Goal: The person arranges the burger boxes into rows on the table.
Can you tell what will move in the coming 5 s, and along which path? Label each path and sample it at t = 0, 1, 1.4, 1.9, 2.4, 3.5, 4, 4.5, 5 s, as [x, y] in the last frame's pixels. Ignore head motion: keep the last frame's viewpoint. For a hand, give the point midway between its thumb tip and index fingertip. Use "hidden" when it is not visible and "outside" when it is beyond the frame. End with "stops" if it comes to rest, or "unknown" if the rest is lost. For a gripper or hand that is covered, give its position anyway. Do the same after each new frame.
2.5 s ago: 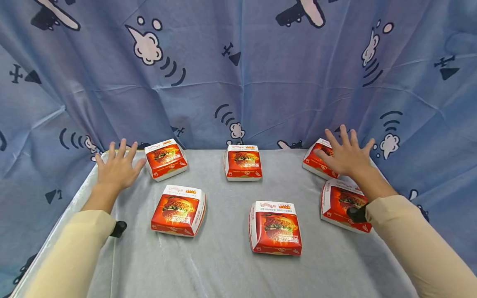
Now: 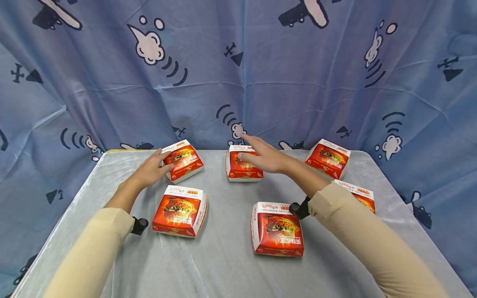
red and white burger box: [183, 161] [191, 163] [192, 164] stops
left hand: [181, 158] [189, 160] [188, 161] [190, 162] [189, 159] [191, 162] [193, 162] [194, 164] [193, 166]
right hand: [247, 144] [228, 151] [220, 157] [213, 161] [212, 167] [210, 172] [213, 169] [206, 173] [211, 172]

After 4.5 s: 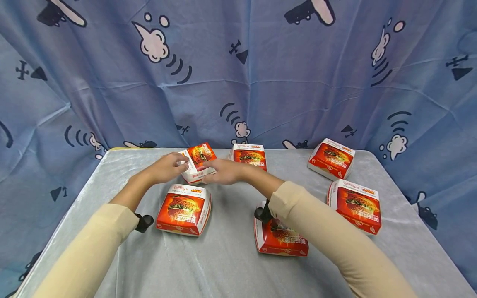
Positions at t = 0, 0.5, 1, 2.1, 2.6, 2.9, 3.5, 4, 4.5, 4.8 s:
left hand: [198, 163] [197, 165] [198, 165] [196, 161] [198, 162] [199, 163] [199, 164] [199, 164] [191, 174] [190, 189]
right hand: [211, 172] [215, 171] [216, 170] [219, 171] [220, 171] [222, 172] [226, 171] [228, 171] [228, 173] [228, 181]

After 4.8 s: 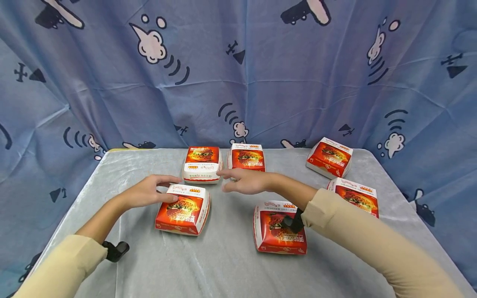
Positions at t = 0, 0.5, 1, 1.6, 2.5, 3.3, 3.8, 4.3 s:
red and white burger box: [183, 209] [190, 209] [200, 210] [196, 215] stops
left hand: [189, 189] [195, 192] [201, 194] [205, 192] stops
right hand: [227, 180] [223, 194] [223, 201] [221, 205] [225, 200] [221, 206] [223, 206] [225, 205]

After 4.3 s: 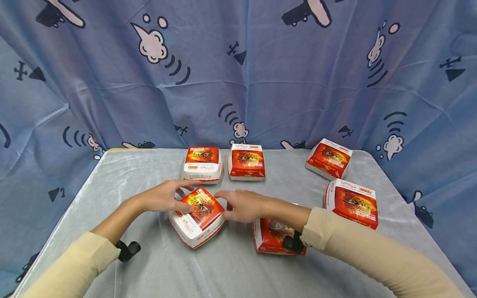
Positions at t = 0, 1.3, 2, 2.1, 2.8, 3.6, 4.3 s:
red and white burger box: [197, 216] [197, 209] stops
left hand: [206, 195] [197, 193] [195, 191] [195, 191] [194, 191] [237, 184] [271, 209]
right hand: [225, 205] [223, 198] [222, 197] [222, 197] [221, 198] [263, 180] [286, 197]

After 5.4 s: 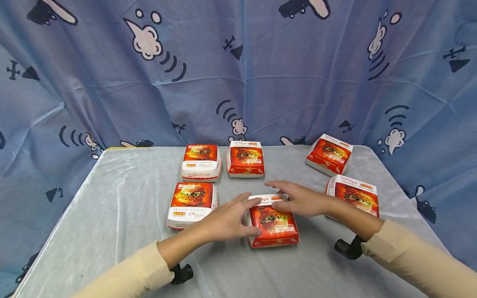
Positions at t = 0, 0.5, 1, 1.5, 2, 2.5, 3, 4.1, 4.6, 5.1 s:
red and white burger box: [272, 220] [267, 213] [265, 212] [264, 211] [265, 209] [266, 212] [266, 212] [261, 210] [260, 208] [257, 207]
left hand: [269, 214] [265, 207] [264, 197] [264, 203] [262, 206] [263, 201] [263, 206] [260, 200] [257, 201] [252, 196]

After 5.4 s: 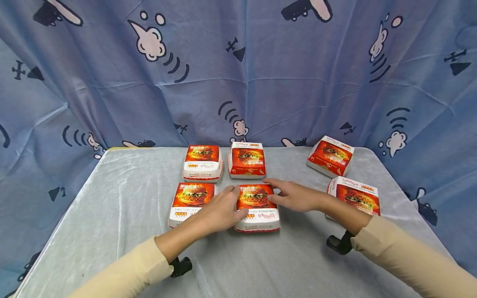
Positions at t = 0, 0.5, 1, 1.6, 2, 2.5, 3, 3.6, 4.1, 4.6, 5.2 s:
left hand: [252, 197] [251, 197] [250, 184] [244, 157] [247, 159] [249, 163] [251, 166] [252, 167] [256, 169] [258, 170] [253, 160]
right hand: [272, 188] [271, 188] [273, 181] [270, 162] [267, 163] [268, 163] [267, 165] [270, 162] [263, 166] [262, 169] [267, 169]

